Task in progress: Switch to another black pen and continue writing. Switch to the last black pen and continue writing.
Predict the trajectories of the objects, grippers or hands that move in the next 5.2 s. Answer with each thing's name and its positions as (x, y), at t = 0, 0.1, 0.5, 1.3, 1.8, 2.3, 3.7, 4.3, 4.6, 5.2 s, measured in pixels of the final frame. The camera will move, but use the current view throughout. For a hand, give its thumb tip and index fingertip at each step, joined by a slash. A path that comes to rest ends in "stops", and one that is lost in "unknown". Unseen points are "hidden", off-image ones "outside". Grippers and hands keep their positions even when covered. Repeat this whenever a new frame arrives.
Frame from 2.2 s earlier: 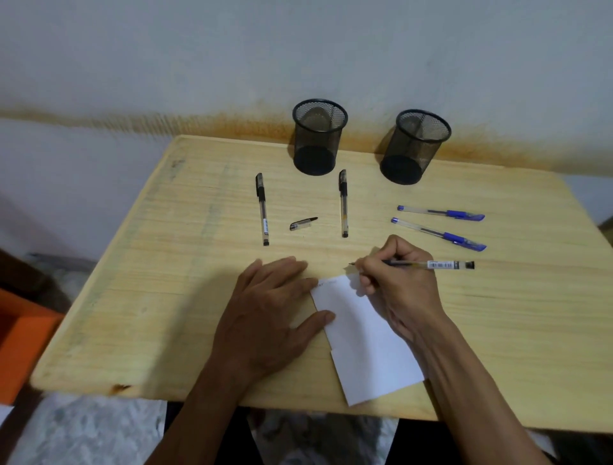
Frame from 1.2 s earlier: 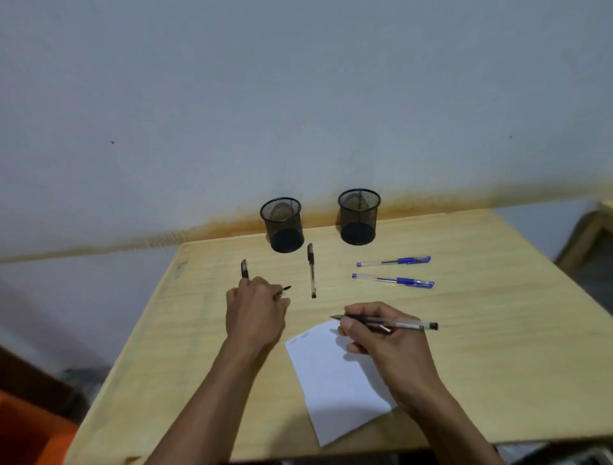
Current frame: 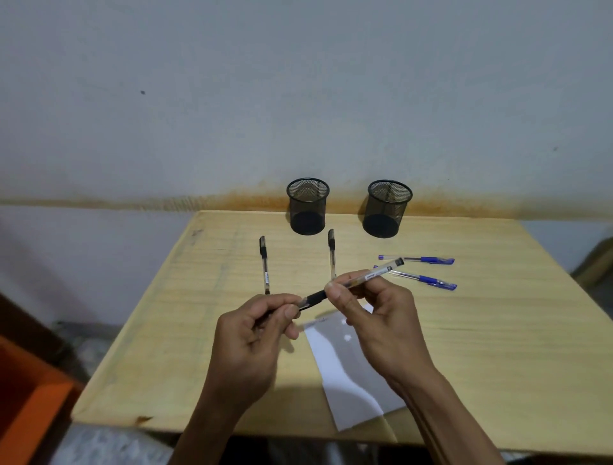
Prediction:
black gel pen with label: (347, 285) (341, 284) (318, 290) (345, 249) (343, 257) stops
black gel pen: (265, 265) (265, 265) (265, 265) (265, 265) (262, 260) (294, 273) (405, 293) (402, 312) (374, 310) (374, 324)
black pen cap: (297, 307) (291, 302) (281, 293) (342, 238) stops
black pen cap: (262, 244) (262, 244) (262, 244) (262, 244) (262, 242) (264, 259) (295, 274) (287, 275) stops
left hand: (292, 305)/(300, 300) (281, 303)/(290, 297) (269, 290)/(280, 289) (276, 316)/(260, 308) (276, 319)/(260, 307) (264, 303)/(251, 277) (296, 278)/(291, 281) (319, 324)/(311, 298) (324, 355)/(314, 333) (321, 357)/(313, 329)
right hand: (333, 286)/(329, 287) (325, 285)/(320, 286) (321, 294)/(323, 278) (349, 249)/(352, 260) (257, 261)/(273, 269) (304, 274)/(306, 281) (382, 292)/(378, 298) (357, 316)/(362, 311) (339, 322)/(340, 314) (334, 324)/(343, 327)

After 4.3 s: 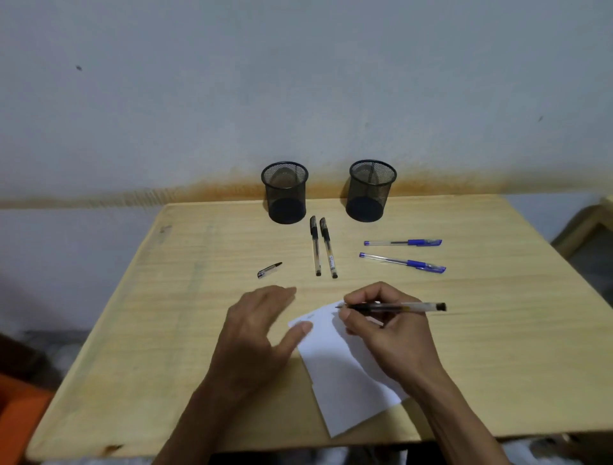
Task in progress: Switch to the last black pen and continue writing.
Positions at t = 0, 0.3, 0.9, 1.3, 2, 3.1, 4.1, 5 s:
black gel pen: (393, 307) (361, 305) (359, 317) (358, 317) (358, 315) (387, 293) (409, 326) (386, 320)
black pen cap: (269, 269) (269, 269) (269, 269) (269, 269) (269, 269) (269, 269) (269, 270) (304, 326)
left hand: (305, 323)/(294, 295) (312, 356)/(301, 332) (309, 358)/(299, 327) (309, 357)/(299, 329) (310, 358)/(299, 328) (316, 347)/(302, 311) (268, 273)/(267, 267) (294, 327)/(308, 322)
right hand: (345, 312)/(350, 307) (327, 319)/(327, 311) (321, 321)/(331, 324) (322, 324)/(340, 327) (322, 322)/(339, 325) (344, 299)/(356, 305) (358, 318)/(361, 308) (349, 321)/(348, 319)

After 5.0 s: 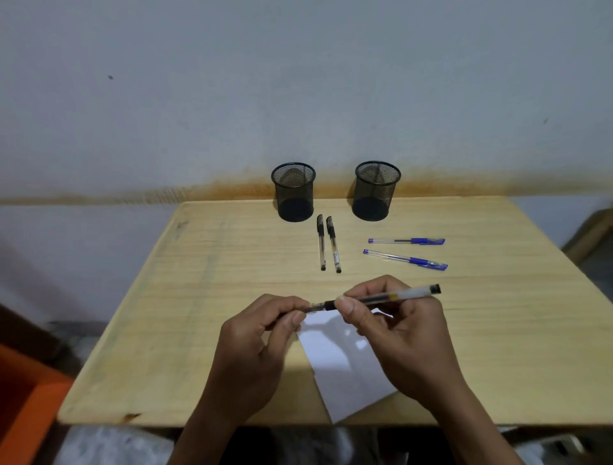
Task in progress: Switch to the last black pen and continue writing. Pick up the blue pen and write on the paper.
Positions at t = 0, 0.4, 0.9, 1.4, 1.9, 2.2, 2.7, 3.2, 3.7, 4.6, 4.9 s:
black gel pen: (375, 298) (366, 281) (346, 297) (349, 236) (344, 238) (344, 244) stops
blue gel pen: (405, 259) (405, 259) (405, 259) (405, 259) (405, 259) (390, 249) (404, 247) (369, 301) (358, 276) (408, 275) (409, 293)
black pen cap: (305, 309) (308, 300) (309, 304) (342, 220) stops
blue pen cap: (438, 266) (438, 266) (438, 266) (438, 266) (438, 266) (430, 274) (415, 290) (395, 312) (322, 308) (268, 279) (279, 279)
left hand: (295, 310)/(309, 306) (295, 300)/(307, 294) (296, 303)/(307, 299) (310, 341)/(301, 317) (311, 341)/(303, 318) (310, 340)/(302, 316) (306, 335)/(303, 310) (311, 306)/(316, 285) (316, 302)/(306, 276) (258, 289)/(262, 282) (272, 284)/(274, 290)
right hand: (344, 302)/(345, 301) (332, 288)/(334, 284) (352, 293)/(354, 286) (354, 232)/(355, 242) (345, 231)/(354, 246) (398, 247)/(398, 245) (400, 258)/(398, 262) (360, 308)/(362, 294) (341, 289)/(349, 287) (368, 278)/(381, 273) (368, 290)/(372, 289)

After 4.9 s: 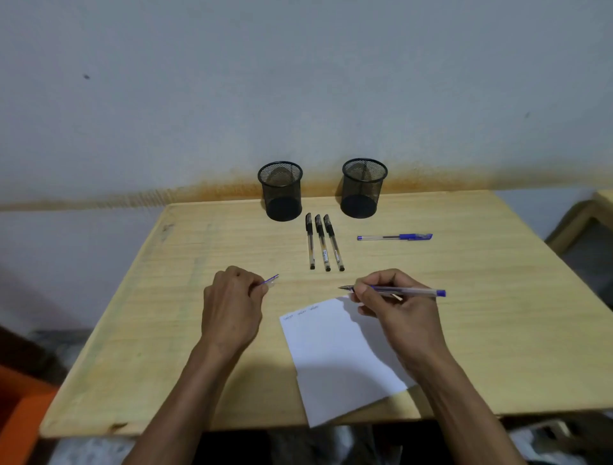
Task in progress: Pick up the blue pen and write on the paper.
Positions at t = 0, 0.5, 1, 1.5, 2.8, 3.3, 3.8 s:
blue gel pen: (394, 290) (370, 301) (360, 301) (359, 301) (365, 302) (380, 286) (410, 312)
left hand: (262, 285)/(264, 291) (318, 341)/(306, 315) (318, 342)/(310, 313) (318, 342)/(310, 313) (318, 341)/(310, 313) (319, 342)/(310, 314) (279, 293)/(273, 277)
right hand: (358, 288)/(361, 287) (337, 309)/(339, 305) (331, 310)/(340, 312) (328, 311)/(344, 314) (335, 309)/(347, 312) (346, 296)/(363, 294) (358, 306)/(365, 300)

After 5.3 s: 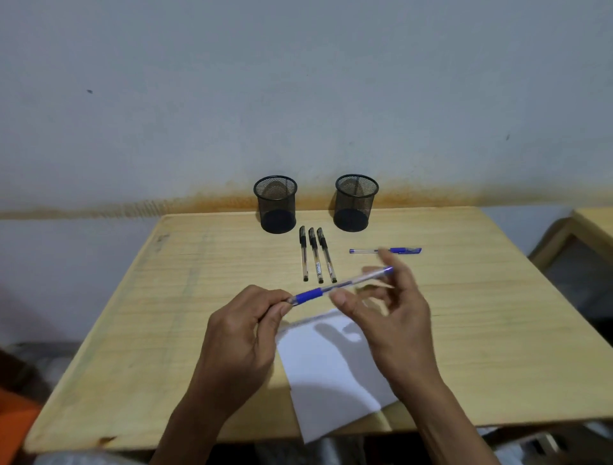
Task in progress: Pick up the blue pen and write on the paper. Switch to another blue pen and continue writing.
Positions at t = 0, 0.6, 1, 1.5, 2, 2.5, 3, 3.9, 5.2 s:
blue gel pen: (335, 287) (362, 264) (347, 266) (352, 268) stops
blue gel pen: (386, 250) (386, 250) (386, 250) (383, 250) (398, 236) (348, 293) (349, 289) (373, 285) (374, 313)
blue pen cap: (290, 302) (346, 242) (342, 248) stops
blue pen cap: (413, 250) (413, 250) (413, 250) (422, 249) (375, 272) (303, 307) (303, 309) (264, 280) (258, 283)
left hand: (278, 304)/(289, 300) (297, 324)/(282, 295) (297, 334)/(281, 311) (295, 335)/(280, 312) (296, 318)/(282, 304) (301, 318)/(297, 293) (293, 311)/(298, 306) (256, 284)/(256, 284) (298, 348)/(294, 322)
right hand: (334, 296)/(368, 248) (362, 263)/(362, 269) (351, 264)/(356, 270) (378, 248)/(376, 243) (398, 224)/(402, 221) (359, 277)/(366, 279) (331, 292)/(323, 292) (351, 283)/(346, 289) (332, 315)/(343, 317)

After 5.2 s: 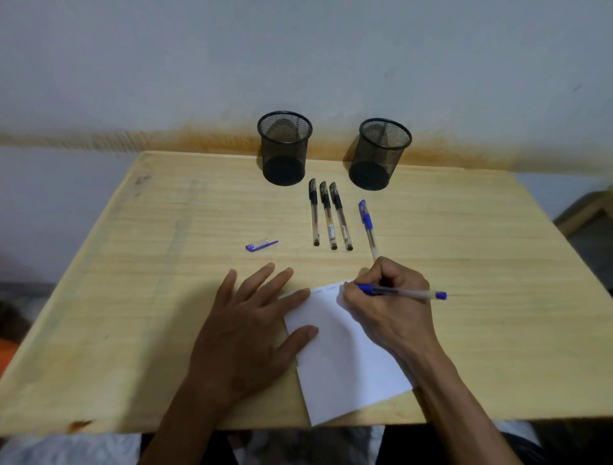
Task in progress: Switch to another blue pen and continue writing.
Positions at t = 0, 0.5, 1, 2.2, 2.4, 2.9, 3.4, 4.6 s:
blue gel pen: (398, 292) (394, 291) (395, 289) (400, 289) (422, 282) (431, 278) (420, 299) (405, 284)
blue pen cap: (261, 245) (261, 245) (261, 245) (261, 245) (261, 245) (261, 245) (268, 247) (330, 291)
left hand: (309, 327)/(303, 293) (310, 327)/(303, 292) (310, 325)/(303, 291) (311, 325)/(304, 291) (310, 325)/(305, 291) (316, 326)/(304, 287) (254, 254)/(254, 259) (319, 297)/(327, 285)
right hand: (349, 291)/(363, 295) (347, 292)/(361, 297) (350, 291)/(365, 296) (353, 288)/(369, 293) (364, 284)/(383, 288) (372, 271)/(390, 265) (370, 297)/(377, 286) (356, 294)/(359, 278)

